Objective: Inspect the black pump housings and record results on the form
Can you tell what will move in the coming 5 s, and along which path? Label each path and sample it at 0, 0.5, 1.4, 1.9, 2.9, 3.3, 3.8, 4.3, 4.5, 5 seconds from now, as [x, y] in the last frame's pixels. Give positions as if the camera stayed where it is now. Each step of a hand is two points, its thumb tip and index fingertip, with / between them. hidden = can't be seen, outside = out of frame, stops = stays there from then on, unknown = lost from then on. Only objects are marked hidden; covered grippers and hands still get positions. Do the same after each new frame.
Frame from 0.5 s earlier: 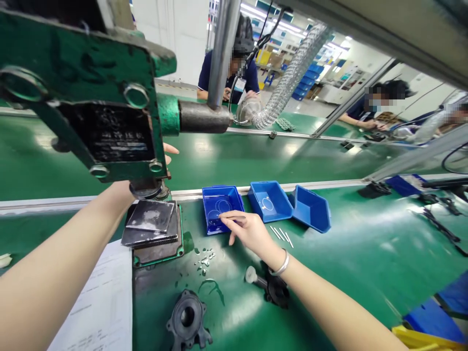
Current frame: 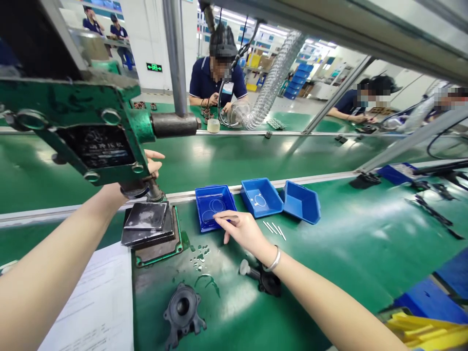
metal tweezers: [228, 218] [231, 212] [220, 321] [231, 297] [236, 305] [236, 311] [234, 312] [219, 288] [221, 280] [223, 278]
thin clear O-ring: [209, 216] [210, 215] [179, 304] [182, 300] [184, 299] [182, 300] [181, 302] stops
right hand: [217, 220]/[213, 222] [220, 214]/[226, 231] [207, 341]/[182, 350] [217, 311]/[203, 318] [228, 312]/[213, 318] [225, 321]/[210, 327] [220, 323]/[204, 328] [204, 301]/[191, 298] [206, 293]/[197, 294] [209, 289]/[200, 291]

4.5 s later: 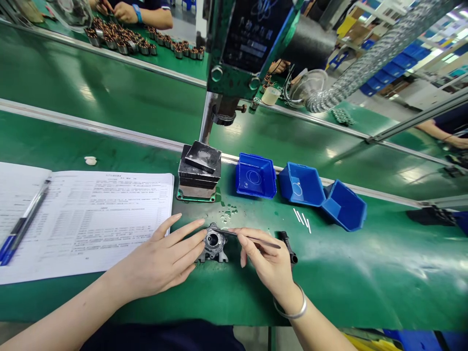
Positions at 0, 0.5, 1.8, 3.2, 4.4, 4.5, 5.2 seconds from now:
black pump housing base: [214, 243] [214, 243] [216, 244] [217, 259] [211, 247] [210, 248] [208, 249]
metal tweezers: [250, 238] [252, 237] [278, 237] [242, 239] stops
left hand: [194, 262]/[207, 248] [196, 261]/[207, 249] [197, 262]/[207, 247] [209, 281]/[215, 259] [211, 260]/[213, 226] [211, 260]/[214, 228] [212, 279]/[212, 236]
right hand: [244, 240]/[236, 236] [247, 238]/[239, 236] [268, 235]/[264, 230] [271, 248]/[266, 241] [304, 249]/[306, 237] [300, 260]/[303, 244] [308, 226]/[306, 224]

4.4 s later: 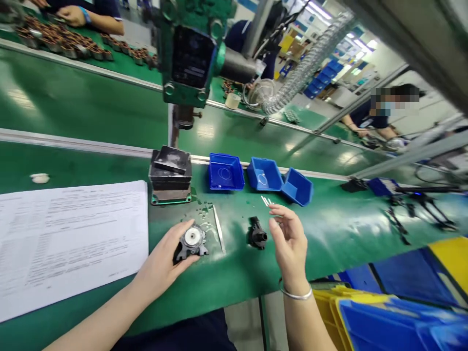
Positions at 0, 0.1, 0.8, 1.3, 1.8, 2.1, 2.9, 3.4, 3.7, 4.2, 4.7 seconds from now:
white shaft pin: hidden hidden [275, 209] [274, 199] [285, 206] [287, 205] [290, 198] [276, 269] [263, 280] [265, 287] [282, 282]
small white washer: hidden hidden hidden hidden hidden hidden hidden [253, 265] [253, 275] [262, 286] [280, 280]
left hand: [193, 254]/[191, 222] [193, 254]/[193, 223] [195, 269]/[191, 231] [269, 204]/[270, 195] [261, 189]/[256, 183] [258, 188]/[256, 182] [299, 221]/[286, 219] [256, 269]/[250, 268] [253, 276]/[251, 280] [256, 285]/[260, 289] [272, 313]/[278, 303]
right hand: [267, 224]/[268, 215] [267, 235]/[268, 222] [273, 208]/[271, 206] [274, 200]/[272, 202] [291, 199]/[288, 198] [293, 199]/[291, 199] [296, 198]/[289, 199] [288, 270]/[284, 271] [276, 290]/[273, 290] [273, 298]/[273, 303] [278, 305]/[274, 308]

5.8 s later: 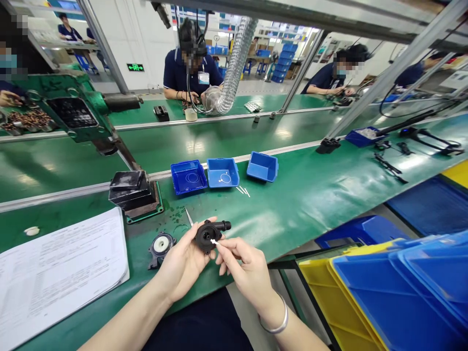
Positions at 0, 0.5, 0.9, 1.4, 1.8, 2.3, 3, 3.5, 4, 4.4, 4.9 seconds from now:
black pump cover with spout: [208, 235] [206, 234] [206, 234] [210, 231] [202, 227] [195, 234] [185, 227] [174, 221] [164, 234] [168, 239] [168, 238]
white shaft pin: [215, 243] [217, 240] [212, 242] [212, 240] [203, 238] [194, 236] [173, 236] [159, 235] hidden hidden hidden
small white washer: [213, 241] [215, 239] [211, 241] [210, 240] [202, 237] hidden hidden hidden hidden hidden hidden
left hand: [199, 224]/[216, 219] [195, 225]/[211, 222] [197, 225]/[211, 219] [201, 231]/[211, 219] [194, 231]/[201, 218] [183, 230]/[196, 217] [183, 246]/[170, 214] [166, 264]/[152, 219] [167, 260]/[155, 224] [166, 260]/[162, 234] [167, 260]/[162, 235]
right hand: [222, 249]/[218, 253] [222, 249]/[219, 249] [220, 249]/[217, 252] [220, 246]/[219, 257] [211, 245]/[206, 251] [198, 240]/[199, 246] [188, 249]/[181, 222] [170, 222]/[169, 214] [153, 241]/[151, 232] [155, 246]/[166, 236] [155, 246]/[166, 236]

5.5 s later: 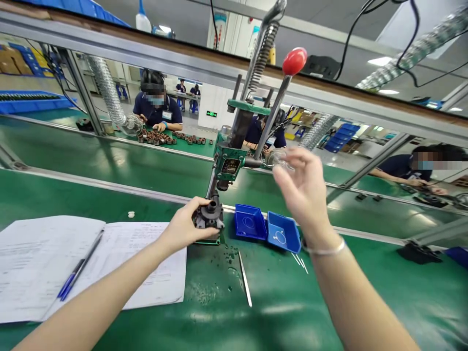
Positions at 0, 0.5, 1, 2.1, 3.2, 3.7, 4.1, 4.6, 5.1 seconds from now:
black pump housing base: [208, 220] [212, 209] [182, 203] [216, 209] [214, 211] [210, 224] [206, 237] [286, 319] [308, 338]
black pump cover with spout: [211, 210] [216, 200] [186, 194] [218, 201] [218, 204] [216, 216] [213, 228] [295, 305] [319, 329]
press lever with red knob: [273, 112] [272, 117] [276, 115] [266, 187] [260, 197] [247, 196] [276, 153] [277, 136] [277, 136]
left hand: [217, 234]/[211, 209] [220, 218]/[215, 196] [193, 213]/[184, 192] [223, 216]/[216, 197] [223, 218]/[214, 198] unknown
right hand: [274, 172]/[285, 156] [287, 43]/[274, 52] [237, 194]/[244, 196] [257, 243]/[280, 266] [238, 239]/[250, 260] [231, 250]/[236, 256] [288, 231]/[312, 255] [325, 331]/[331, 310] outside/[312, 330]

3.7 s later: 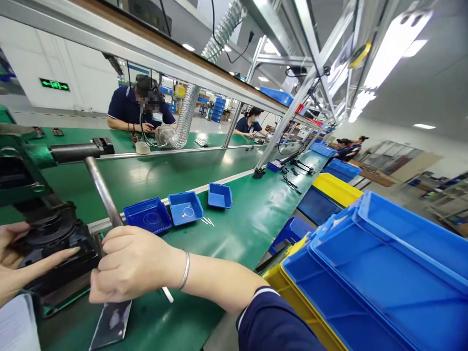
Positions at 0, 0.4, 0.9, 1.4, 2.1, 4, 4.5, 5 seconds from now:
black pump housing base: [46, 273] [35, 306] [195, 283] [218, 275] [224, 273] [453, 244] [401, 232] [389, 233]
black pump cover with spout: [51, 255] [43, 281] [197, 265] [220, 263] [224, 262] [462, 235] [400, 226] [386, 228]
press lever with red knob: [105, 195] [79, 121] [61, 90] [61, 90] hidden hidden hidden hidden
right hand: [92, 286]/[115, 280] [124, 229]/[173, 230] [213, 272]/[214, 252] [225, 285]/[215, 269] [227, 287]/[223, 269] outside/[467, 237] [410, 245]/[400, 231] [403, 252]/[391, 234]

